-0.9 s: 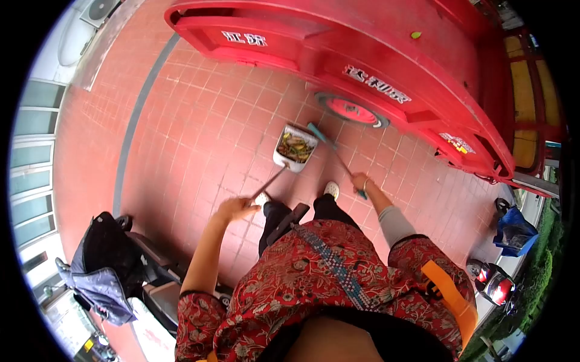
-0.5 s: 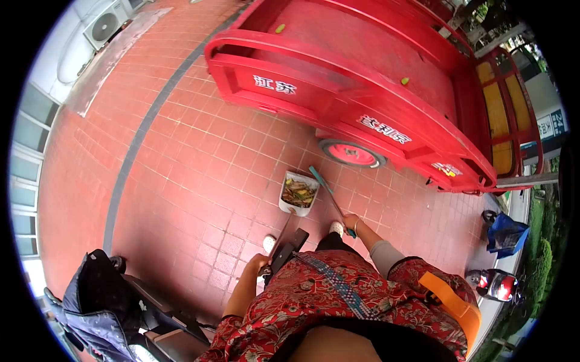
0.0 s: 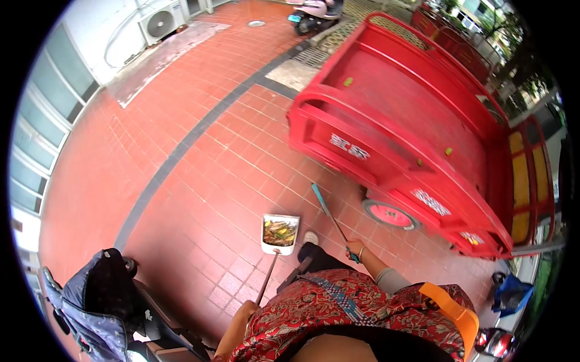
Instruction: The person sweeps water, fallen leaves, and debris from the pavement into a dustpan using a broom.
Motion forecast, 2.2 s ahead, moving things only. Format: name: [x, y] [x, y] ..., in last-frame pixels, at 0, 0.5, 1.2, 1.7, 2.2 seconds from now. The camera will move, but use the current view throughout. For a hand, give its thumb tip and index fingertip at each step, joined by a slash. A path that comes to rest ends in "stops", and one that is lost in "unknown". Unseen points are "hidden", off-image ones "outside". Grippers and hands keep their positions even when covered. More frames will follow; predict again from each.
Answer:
white long-handled dustpan with leaves: [280, 234] [174, 188] [162, 100] [184, 45] [206, 16]
teal broom with metal handle: [333, 219] [227, 138] [246, 75] [212, 29] [198, 8]
left hand: [262, 310]/[257, 310] [199, 246]/[199, 253] [159, 124]/[158, 129] [179, 56]/[180, 59] [197, 22]/[201, 27]
right hand: [344, 242]/[344, 245] [236, 151]/[239, 153] [243, 87]/[244, 89] [224, 33]/[225, 34] [216, 8]/[213, 10]

